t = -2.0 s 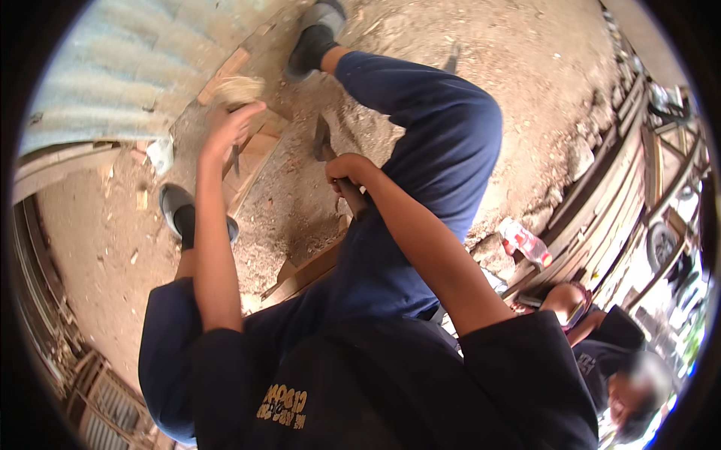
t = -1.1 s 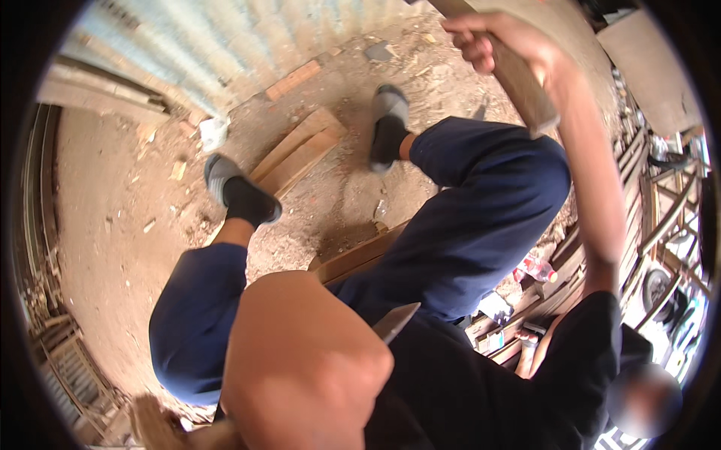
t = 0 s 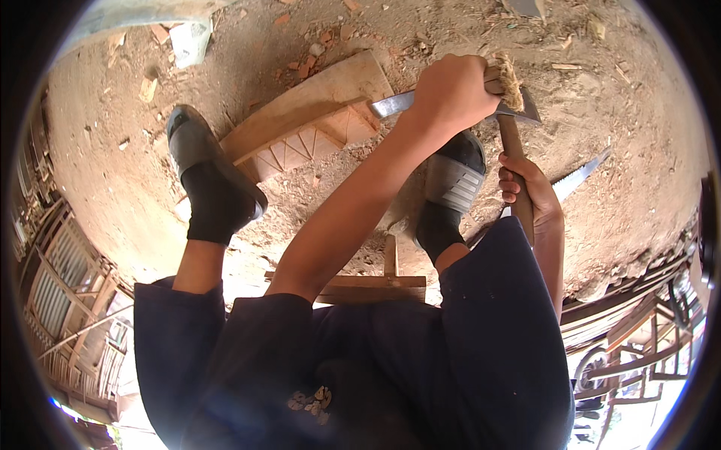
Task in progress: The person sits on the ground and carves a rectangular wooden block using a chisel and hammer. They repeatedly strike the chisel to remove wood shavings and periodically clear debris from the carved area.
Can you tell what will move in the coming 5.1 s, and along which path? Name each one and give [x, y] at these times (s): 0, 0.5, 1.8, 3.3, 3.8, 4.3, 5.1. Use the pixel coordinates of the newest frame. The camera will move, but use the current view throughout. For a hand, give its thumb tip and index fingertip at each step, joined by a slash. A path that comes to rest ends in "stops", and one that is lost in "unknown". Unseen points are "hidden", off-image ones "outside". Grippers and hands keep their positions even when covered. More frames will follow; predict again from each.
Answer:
chisel with frayed wooden handle: [442, 92] [440, 97] [434, 92] [431, 77] [425, 79] [421, 84] [413, 87]
hatchet-style hammer with wooden handle: [513, 152] [509, 153] [628, 158] [602, 118] [579, 119] [578, 121] [536, 122]
left hand: [493, 92]/[478, 82] [485, 101]/[474, 82] [496, 94]/[480, 82] [476, 70]/[468, 68] [477, 71]/[465, 67] [469, 74]/[459, 70] [463, 73]/[452, 69]
right hand: [503, 155]/[504, 159] [498, 159]/[499, 159] [604, 151]/[599, 148] [587, 131]/[580, 126] [567, 123]/[562, 121] [568, 124]/[563, 121] [527, 135]/[529, 138]

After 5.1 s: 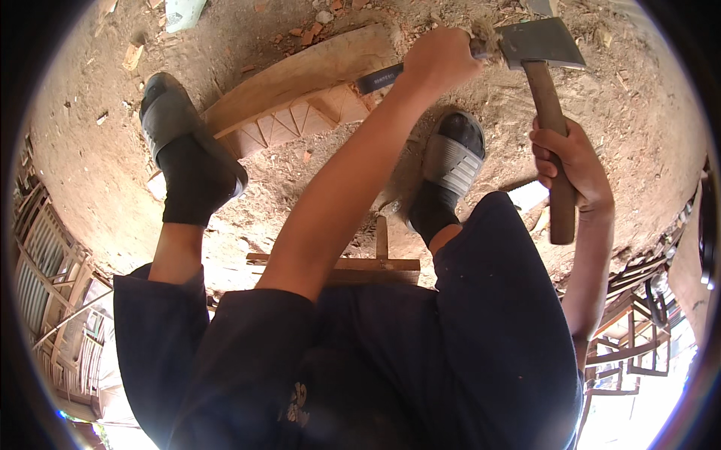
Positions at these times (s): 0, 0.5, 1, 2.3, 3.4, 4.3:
chisel with frayed wooden handle: [421, 65] [415, 64] [414, 66] [343, 47] [285, 90] [270, 48]
hatchet-style hammer with wooden handle: [550, 115] [542, 105] [542, 111] [539, 150] [511, 139] [512, 124]
curved wooden block with zigzag marks: [291, 119] [291, 119] [291, 119] [330, 101] [309, 80] [302, 84]
left hand: [476, 58]/[464, 53] [467, 58]/[453, 53] [464, 63]/[451, 56] [437, 60]/[413, 43] [332, 94]/[309, 70] [311, 51]/[266, 57]
right hand: [541, 126]/[541, 129] [534, 117]/[538, 118] [527, 127]/[527, 127] [525, 154]/[523, 155] [498, 142]/[498, 148] [382, 88]/[338, 26]

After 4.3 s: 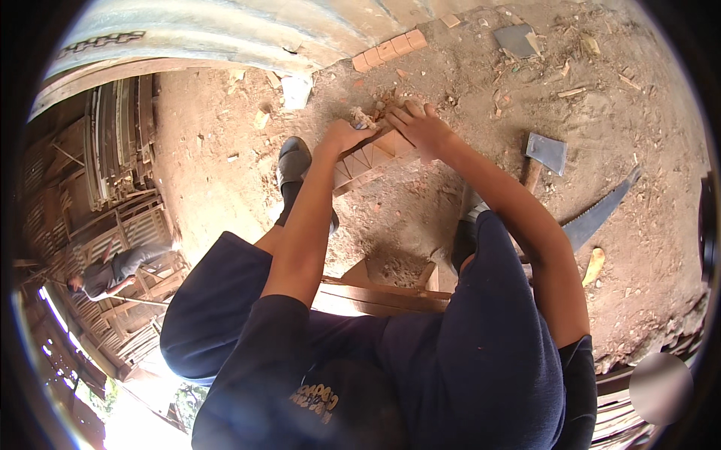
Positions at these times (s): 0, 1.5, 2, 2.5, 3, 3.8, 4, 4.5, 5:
chisel with frayed wooden handle: [350, 130] [398, 117] [482, 155] [498, 168] [498, 166] [501, 166] [503, 165] [496, 168] [495, 155]
hatchet-style hammer with wooden handle: [536, 169] [531, 174] [548, 200] [563, 214] [599, 210] [601, 206] [597, 206] [574, 205] [572, 202]
curved wooden block with zigzag marks: [370, 155] [396, 168] [386, 179] stops
left hand: [376, 132]/[351, 138] [420, 125]/[404, 119] [522, 158]/[523, 147] [536, 173]/[527, 167] [537, 163]/[532, 158] [535, 162]/[530, 162] [536, 160]/[529, 160] [530, 163]/[523, 162] [531, 148]/[523, 145]
right hand: [427, 157]/[386, 113] [512, 179]/[539, 180] [542, 149]/[537, 149] [555, 201]/[549, 207] [602, 185]/[583, 191] [604, 179]/[585, 189] [594, 176]/[578, 189] [571, 174]/[563, 192] [573, 188]/[563, 184]

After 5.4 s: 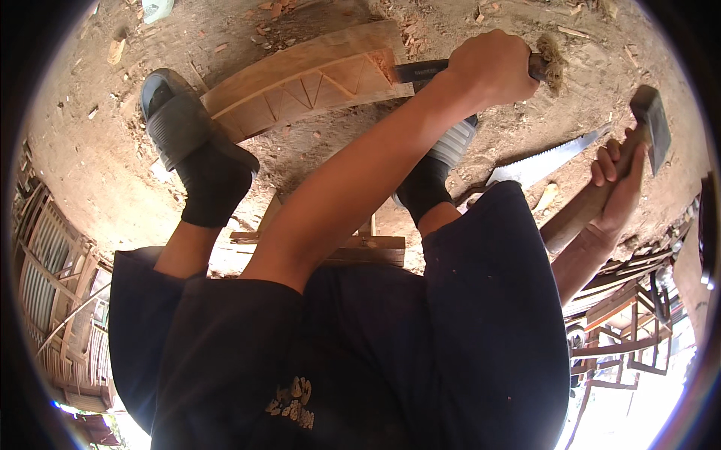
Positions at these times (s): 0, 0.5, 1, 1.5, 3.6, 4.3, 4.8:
chisel with frayed wooden handle: [471, 69] [466, 66] [474, 65] [471, 62] [458, 44] [467, 54] [467, 55]
hatchet-style hammer with wooden handle: [620, 169] [621, 158] [653, 183] [634, 164] [572, 118] [623, 151] [659, 177]
left hand: [525, 81]/[512, 72] [527, 75]/[511, 67] [532, 82]/[518, 66] [523, 79]/[512, 66] [507, 38]/[488, 31] [522, 67]/[507, 53] [529, 71]/[510, 55]
right hand: [636, 144]/[617, 124] [632, 138]/[612, 118] [665, 167]/[645, 135] [648, 150]/[625, 130] [572, 82]/[553, 81] [628, 120]/[608, 100] [670, 165]/[648, 133]

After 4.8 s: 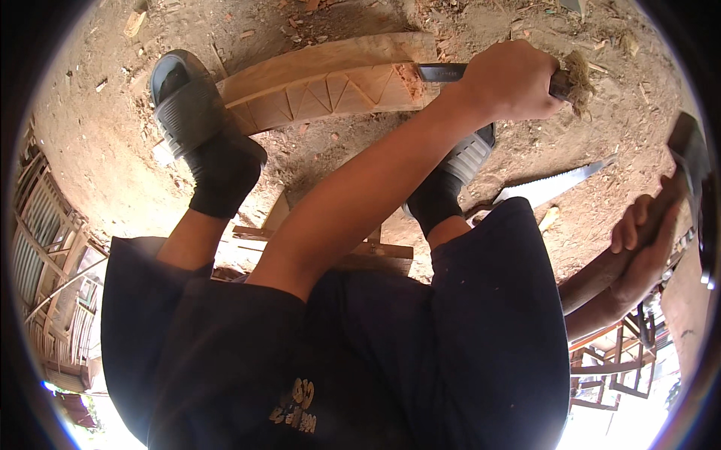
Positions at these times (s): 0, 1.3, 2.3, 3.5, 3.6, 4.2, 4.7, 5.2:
chisel with frayed wooden handle: [496, 78] [489, 76] [482, 77] [465, 78] [464, 76] [456, 66] [441, 38] [338, 25]
hatchet-style hammer with wooden handle: [659, 214] [597, 159] [617, 180] [571, 158] [579, 171] [579, 169] [548, 165] [530, 155]
curved wooden block with zigzag marks: [320, 96] [320, 96] [320, 96] [320, 96] [320, 96] [320, 96] [320, 96] [340, 93]
left hand: [553, 102]/[536, 84] [541, 96]/[533, 83] [528, 95]/[522, 83] [523, 96]/[516, 81] [520, 99]/[510, 82] [506, 88]/[497, 73] [509, 48]/[493, 47] [392, 57]/[354, 22]
right hand: [671, 204]/[654, 172] [619, 155]/[599, 160] [626, 151]/[606, 152] [615, 152]/[595, 155] [589, 155]/[568, 164] [587, 147]/[567, 155] [539, 145]/[534, 138] [531, 147]/[513, 143]

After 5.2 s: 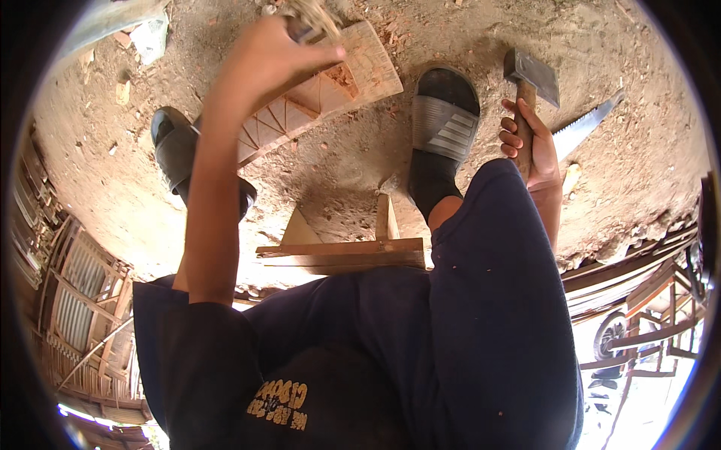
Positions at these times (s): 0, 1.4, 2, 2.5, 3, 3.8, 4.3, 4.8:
chisel with frayed wooden handle: [279, 47] [274, 108] [261, 108] outside [390, 4] [365, 23] outside [326, 17]
hatchet-style hammer with wooden handle: [526, 112] [515, 114] [509, 101] [510, 104] stops
curved wooden block with zigzag marks: [288, 110] [289, 107] [293, 88] [302, 98] stops
left hand: [336, 58]/[298, 38] [309, 122]/[281, 78] [310, 116]/[288, 80] outside outside outside outside outside/[344, 14]
right hand: [524, 103]/[505, 105] [512, 103]/[492, 105] [504, 101]/[482, 101] [504, 102]/[487, 106] stops

